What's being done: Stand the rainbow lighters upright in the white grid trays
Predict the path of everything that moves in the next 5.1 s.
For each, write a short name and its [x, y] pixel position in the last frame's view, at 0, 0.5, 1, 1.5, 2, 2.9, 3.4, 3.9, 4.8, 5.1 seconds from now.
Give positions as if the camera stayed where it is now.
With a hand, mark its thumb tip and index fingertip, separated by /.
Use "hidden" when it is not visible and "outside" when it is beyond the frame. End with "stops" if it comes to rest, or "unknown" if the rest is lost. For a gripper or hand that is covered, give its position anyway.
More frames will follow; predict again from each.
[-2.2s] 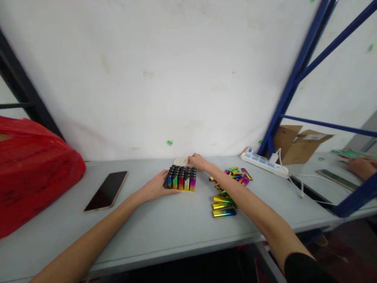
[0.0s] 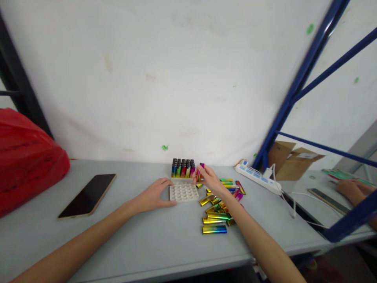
magenta-gold lighter: [200, 171] [200, 172] [189, 185] [179, 183] [177, 183] [177, 183] [177, 183] [177, 183] [177, 183] hidden
blue-gold lighter: [205, 184] [205, 184] [205, 184] [205, 184] [203, 183] [197, 171] [195, 178] [192, 181] [183, 184] [178, 183]
right hand: [198, 166]/[196, 173] [194, 168]/[201, 179] [183, 179]/[189, 186] [172, 186]/[179, 188] [204, 183]/[198, 181] [193, 169]/[193, 176] [187, 174]/[194, 185] [183, 178]/[194, 188] [179, 184]/[182, 188] [175, 188]/[178, 187]

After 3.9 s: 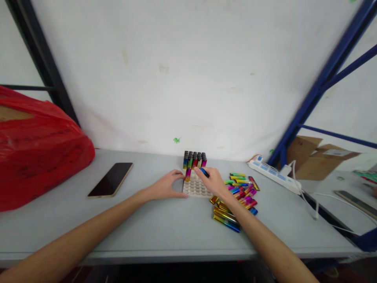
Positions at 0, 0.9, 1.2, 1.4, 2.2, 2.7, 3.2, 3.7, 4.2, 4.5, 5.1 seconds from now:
blue-gold lighter: [204, 172] [194, 174] [189, 174] [189, 175] [187, 175] [187, 175] [187, 175] [187, 175] [187, 175] hidden hidden
green-gold lighter: hidden hidden hidden hidden [220, 174] [219, 166] [212, 164] [209, 168] [193, 175] [188, 180] [187, 177]
right hand: [195, 168]/[205, 179] [190, 175]/[193, 179] [186, 178]/[189, 178] [186, 181]/[195, 182] [223, 179]/[223, 176] [215, 162]/[216, 168] [205, 160]/[209, 170] [202, 163]/[207, 173] [189, 175]/[193, 180] [184, 182]/[187, 180] [218, 196]/[215, 189]

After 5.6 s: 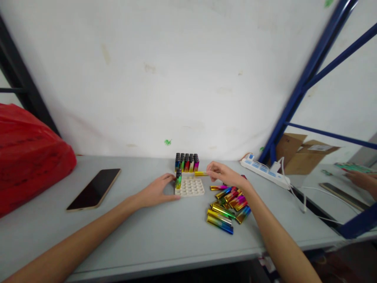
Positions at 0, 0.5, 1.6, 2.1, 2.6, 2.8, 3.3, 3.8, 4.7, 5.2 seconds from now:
silver-gold lighter: [201, 174] [194, 173] [203, 171] [195, 173] [180, 186] stops
green-gold lighter: [230, 175] [230, 175] [230, 175] [230, 175] [230, 175] [230, 175] [227, 174] [225, 174] [202, 170] [199, 172]
right hand: [206, 173]/[208, 175] [200, 170]/[200, 172] [193, 169]/[204, 177] [188, 172]/[195, 179] [178, 183]/[183, 187] [177, 186]/[181, 185] [204, 174]/[205, 175] [225, 174]/[223, 173] [194, 166]/[201, 176] [192, 170]/[198, 178]

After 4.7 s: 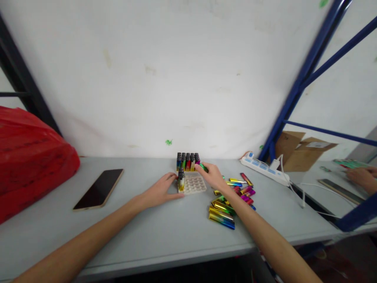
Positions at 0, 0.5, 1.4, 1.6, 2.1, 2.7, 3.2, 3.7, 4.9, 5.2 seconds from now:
green-gold lighter: [203, 167] [201, 169] [182, 186] [182, 186] [176, 186] stops
green-gold lighter: [230, 176] [230, 176] [230, 176] [230, 176] [230, 176] [213, 167] [208, 167] [203, 170] [190, 174] [186, 175]
left hand: [185, 195]/[181, 180] [185, 195]/[183, 179] [178, 183]/[182, 182] [176, 185]/[182, 181] [186, 196]/[182, 180] [182, 197]/[181, 179] stops
right hand: [195, 165]/[203, 174] [194, 168]/[199, 176] [180, 187]/[184, 188] [180, 193]/[189, 192] [223, 167]/[223, 168] [210, 168]/[209, 166] [204, 161]/[203, 166] [195, 166]/[204, 176] [186, 171]/[191, 177] [183, 177]/[187, 180]

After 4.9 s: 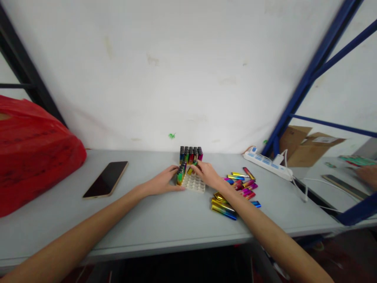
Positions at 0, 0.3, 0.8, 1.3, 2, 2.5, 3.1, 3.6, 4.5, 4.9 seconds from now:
silver-gold lighter: hidden hidden hidden hidden [241, 166] [240, 159] [202, 158] [202, 167] [187, 171] [187, 171]
blue-gold lighter: [224, 212] [224, 212] [224, 212] [220, 188] [218, 193] stops
right hand: [189, 164]/[194, 170] [185, 171]/[190, 173] [215, 195]/[211, 174] [216, 190]/[214, 176] [244, 168]/[240, 167] [241, 161]/[238, 158] [197, 155]/[199, 162] [194, 164]/[201, 173] [184, 174]/[190, 177] [210, 166]/[210, 167]

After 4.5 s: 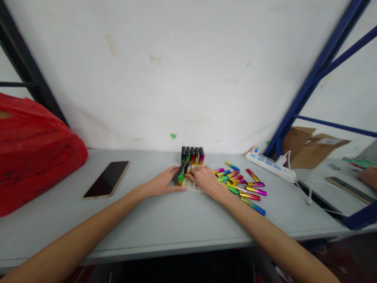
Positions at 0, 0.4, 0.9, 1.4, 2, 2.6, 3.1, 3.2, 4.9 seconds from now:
magenta-gold lighter: [219, 171] [219, 171] [215, 169] [219, 157] [209, 166] [198, 166] [205, 168] [205, 167] [188, 174]
right hand: [185, 175]/[191, 178] [212, 166]/[211, 168] [218, 172]/[217, 173] [218, 151]/[218, 155] [201, 162]/[208, 173] [194, 166]/[198, 174] [198, 166]/[204, 175] [197, 164]/[202, 172] [234, 165]/[236, 165]

